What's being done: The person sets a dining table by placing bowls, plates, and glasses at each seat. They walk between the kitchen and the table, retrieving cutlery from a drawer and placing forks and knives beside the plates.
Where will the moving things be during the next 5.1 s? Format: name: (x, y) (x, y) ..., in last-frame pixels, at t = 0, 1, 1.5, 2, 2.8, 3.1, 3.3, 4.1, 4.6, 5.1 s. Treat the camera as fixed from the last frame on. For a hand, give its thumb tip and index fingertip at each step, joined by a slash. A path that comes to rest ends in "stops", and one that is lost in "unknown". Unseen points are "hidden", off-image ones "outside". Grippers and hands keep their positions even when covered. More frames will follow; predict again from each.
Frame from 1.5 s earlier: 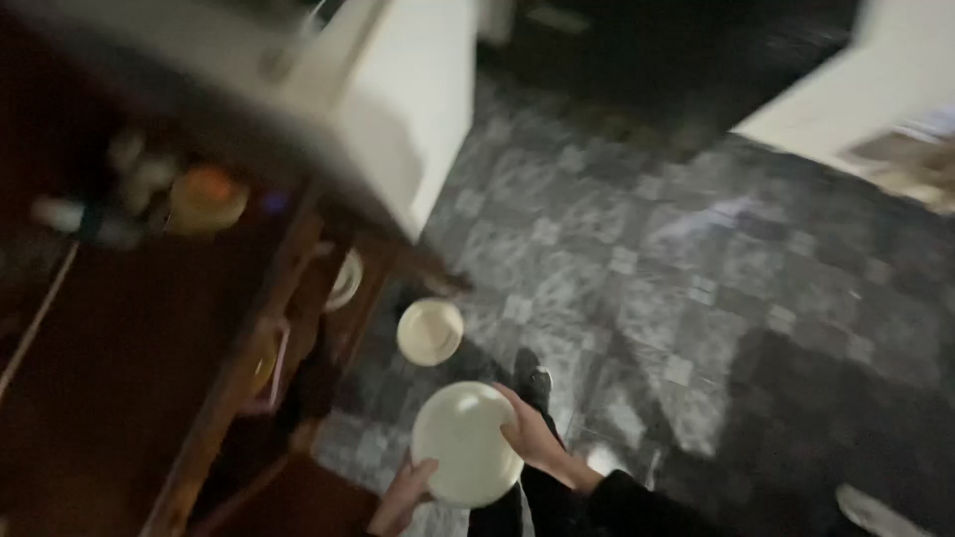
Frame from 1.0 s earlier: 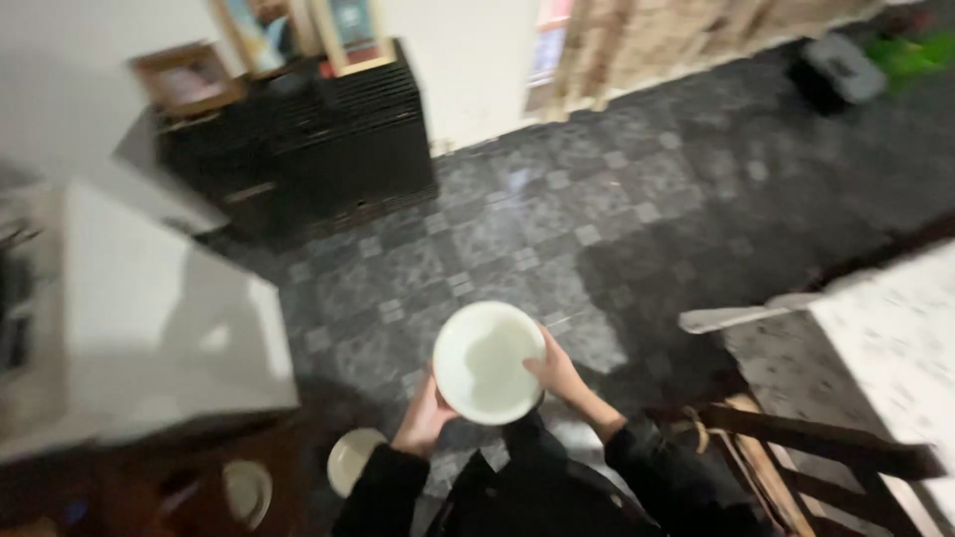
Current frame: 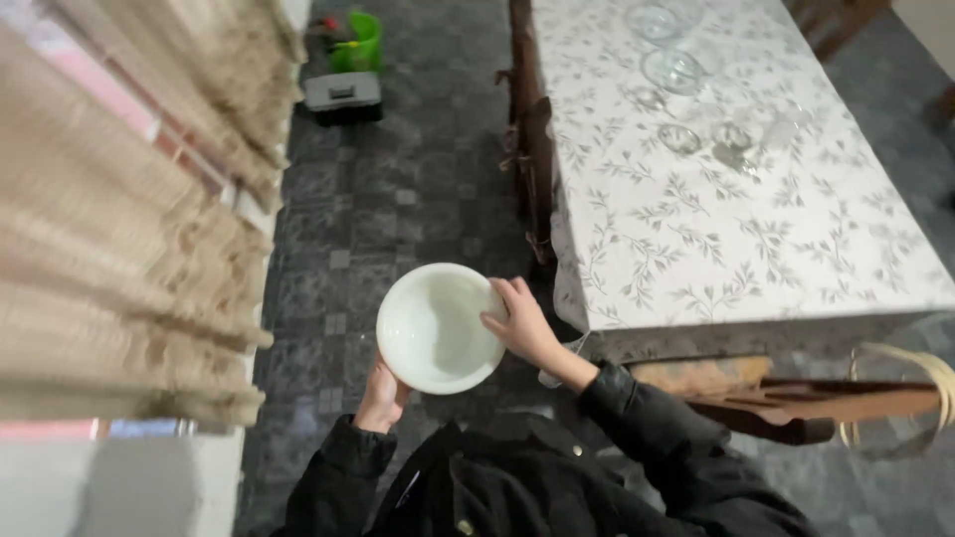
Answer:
white bowl: (440, 328) (474, 7) outside (640, 26) (711, 30) (702, 53) (698, 63) (697, 61) (694, 73) (696, 63)
white bowl: hidden (436, 40) outside outside outside (610, 7) (607, 8) (602, 20) (605, 21) (615, 16)
left hand: (378, 346)/(400, 328) outside/(430, 12) outside outside outside outside outside outside outside outside
right hand: (485, 319)/(486, 282) outside outside (636, 38)/(654, 45) (705, 38)/(722, 46) (699, 63)/(714, 70) (696, 73)/(711, 81) (691, 71)/(713, 77) (689, 85)/(710, 90) (693, 76)/(714, 80)

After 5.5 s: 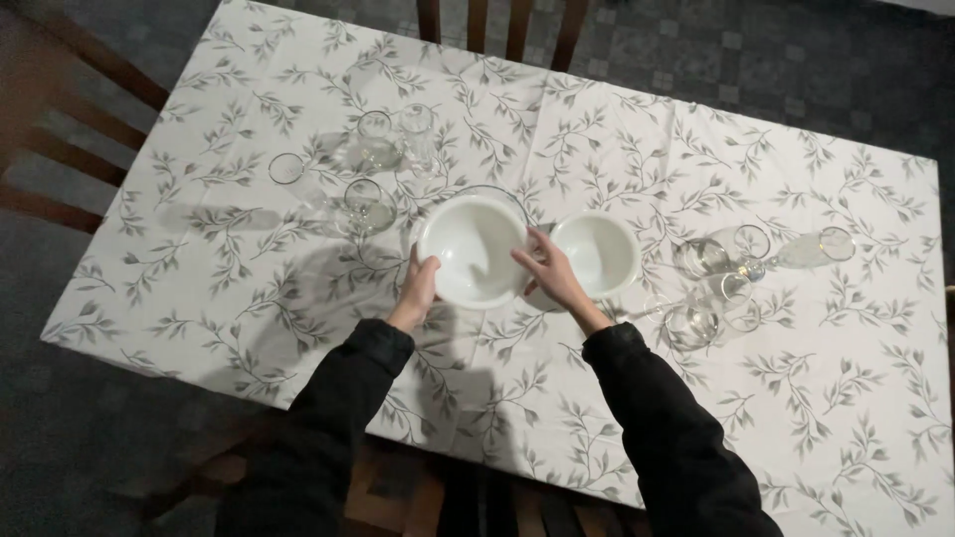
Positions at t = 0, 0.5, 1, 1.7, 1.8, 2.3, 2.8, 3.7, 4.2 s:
white bowl: (475, 251) (487, 220) (483, 230) (482, 231) (481, 231) (482, 230) (482, 230) hidden hidden
left hand: (445, 250)/(423, 231) (446, 221)/(437, 196) (444, 226)/(436, 199) (443, 231)/(435, 203) (444, 229)/(431, 202) (500, 289)/(516, 268) outside outside outside
right hand: (511, 250)/(525, 226) (525, 221)/(533, 203) (518, 234)/(527, 213) (515, 231)/(530, 209) (516, 225)/(537, 203) (609, 312)/(605, 298) outside outside outside

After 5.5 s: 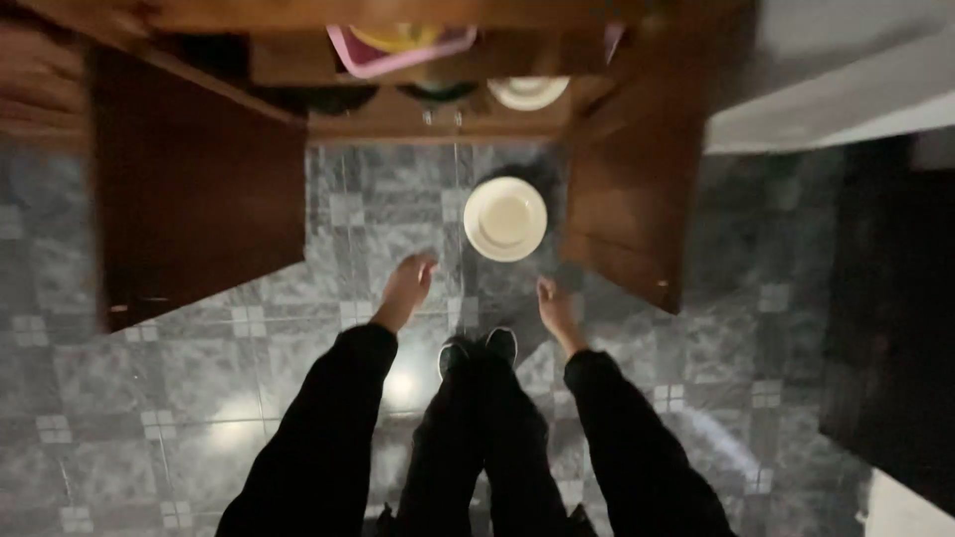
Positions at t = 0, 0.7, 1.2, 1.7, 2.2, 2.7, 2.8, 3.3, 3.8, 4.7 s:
off-white plate: (504, 218) (505, 223) (494, 242) (461, 328) outside outside outside outside outside outside
left hand: (427, 271)/(433, 263) (484, 223)/(466, 213) (470, 248)/(448, 239) (411, 355)/(376, 341) outside outside outside outside outside outside
right hand: (538, 282)/(538, 279) (525, 229)/(542, 228) (519, 243)/(540, 236) (524, 321)/(543, 323) outside outside outside outside outside outside

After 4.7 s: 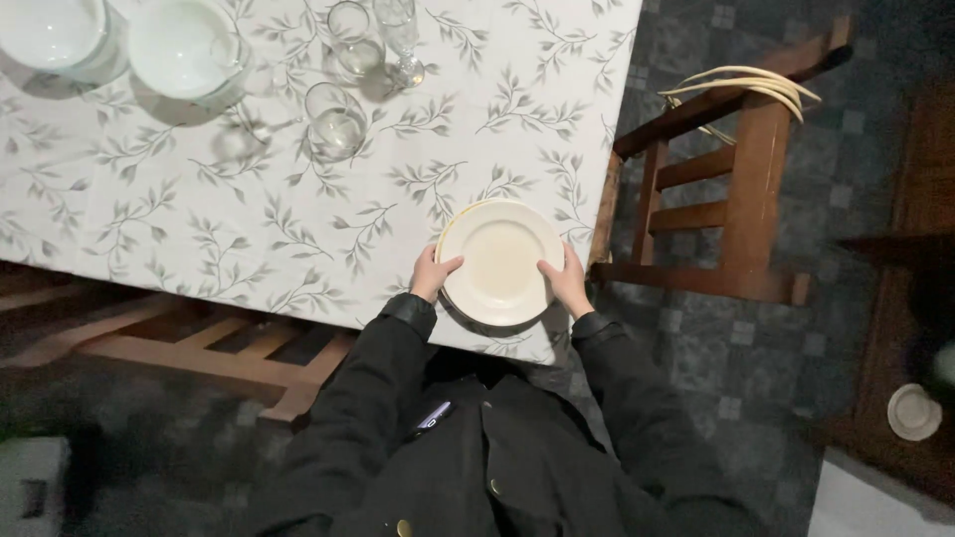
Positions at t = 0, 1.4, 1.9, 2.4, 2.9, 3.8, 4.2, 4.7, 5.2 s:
off-white plate: (501, 263) (427, 239) (332, 239) (319, 239) (301, 241) stops
cream plate: hidden (516, 258) (516, 258) (516, 258) (516, 258) (502, 256) (500, 251) (382, 232) outside
left hand: (467, 258)/(446, 245) (385, 235)/(372, 206) (292, 237)/(278, 215) (282, 235)/(272, 215) (294, 215)/(293, 196) (462, 255)/(436, 236) (457, 248)/(435, 234) (321, 259)/(311, 221) outside
right hand: (533, 262)/(556, 239) (477, 229)/(485, 199) (386, 231)/(387, 199) (366, 231)/(366, 200) (387, 222)/(390, 200) (538, 265)/(562, 258) (543, 249)/(557, 237) (451, 213)/(457, 196) (73, 267)/(64, 240)

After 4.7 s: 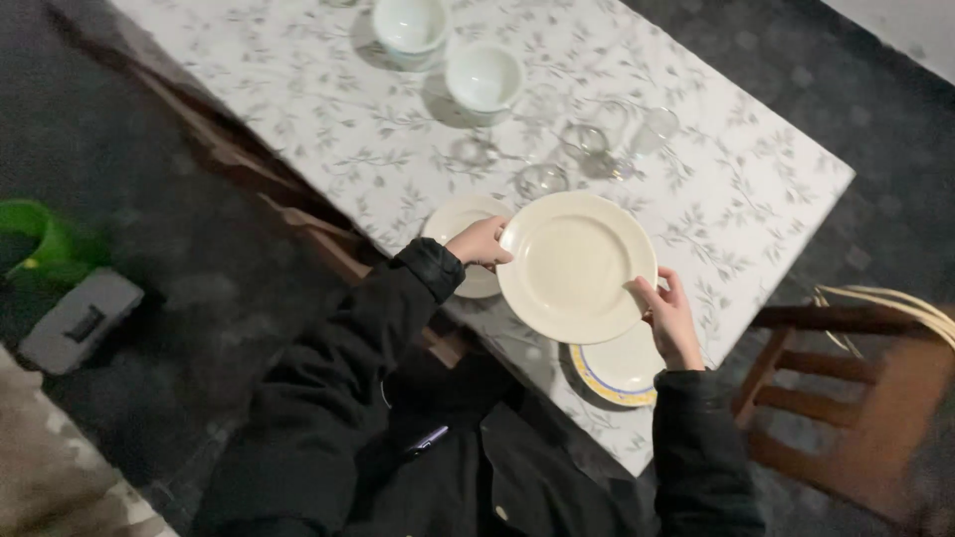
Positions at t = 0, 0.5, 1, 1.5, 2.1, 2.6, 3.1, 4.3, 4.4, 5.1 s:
cream plate: (576, 267) (299, 188) (197, 68) (213, 19) (266, 70) stops
plate with yellow and blue rim: (619, 362) (619, 362) (619, 362) (619, 362) (619, 362) (619, 362) (619, 362) (619, 362) (619, 362) (641, 333)
left hand: (509, 263)/(510, 232) (221, 201)/(223, 170) (121, 68)/(133, 62) outside (234, 55)/(247, 51) (232, 43)/(244, 36) outside (606, 347)/(612, 345) (613, 339)/(618, 333) (610, 349)/(587, 317)
right hand: (640, 280)/(647, 271) (376, 176)/(379, 156) (272, 61)/(275, 42) (258, 34)/(275, 26) (279, 70)/(300, 70) (288, 73)/(314, 76) (284, 43)/(300, 50) (632, 477)/(635, 474) (655, 469)/(660, 466) (688, 351)/(703, 351)

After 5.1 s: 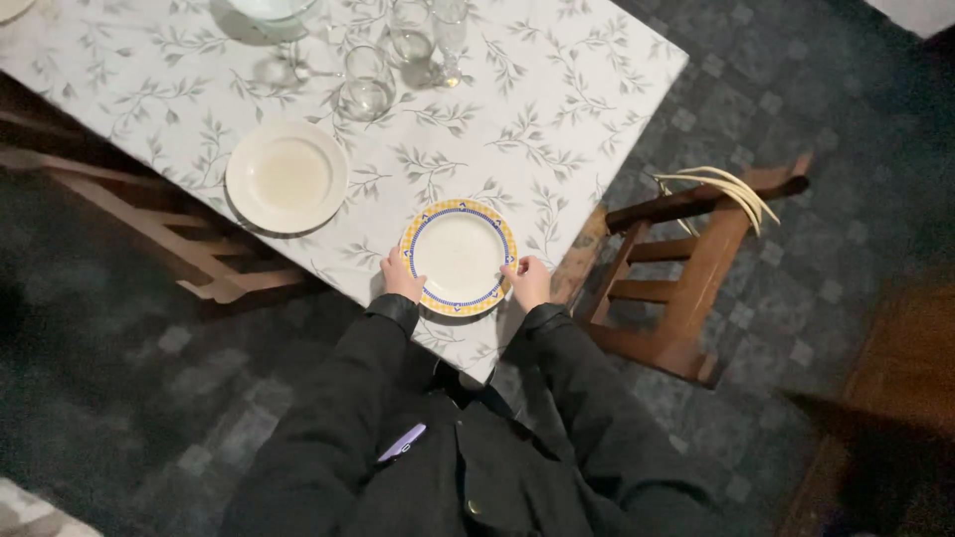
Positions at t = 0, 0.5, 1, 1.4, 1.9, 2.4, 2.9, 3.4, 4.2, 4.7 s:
plate with yellow and blue rim: (458, 257) (463, 262) (619, 260) (865, 296) outside outside outside outside outside outside
left hand: (426, 277)/(399, 248) (425, 279)/(399, 264) (544, 246)/(529, 221) (798, 270)/(783, 244) (889, 150)/(872, 124) outside outside outside outside outside
right hand: (498, 267)/(519, 266) (502, 267)/(523, 262) (690, 299)/(708, 299) (928, 342)/(939, 342) outside outside outside outside outside outside

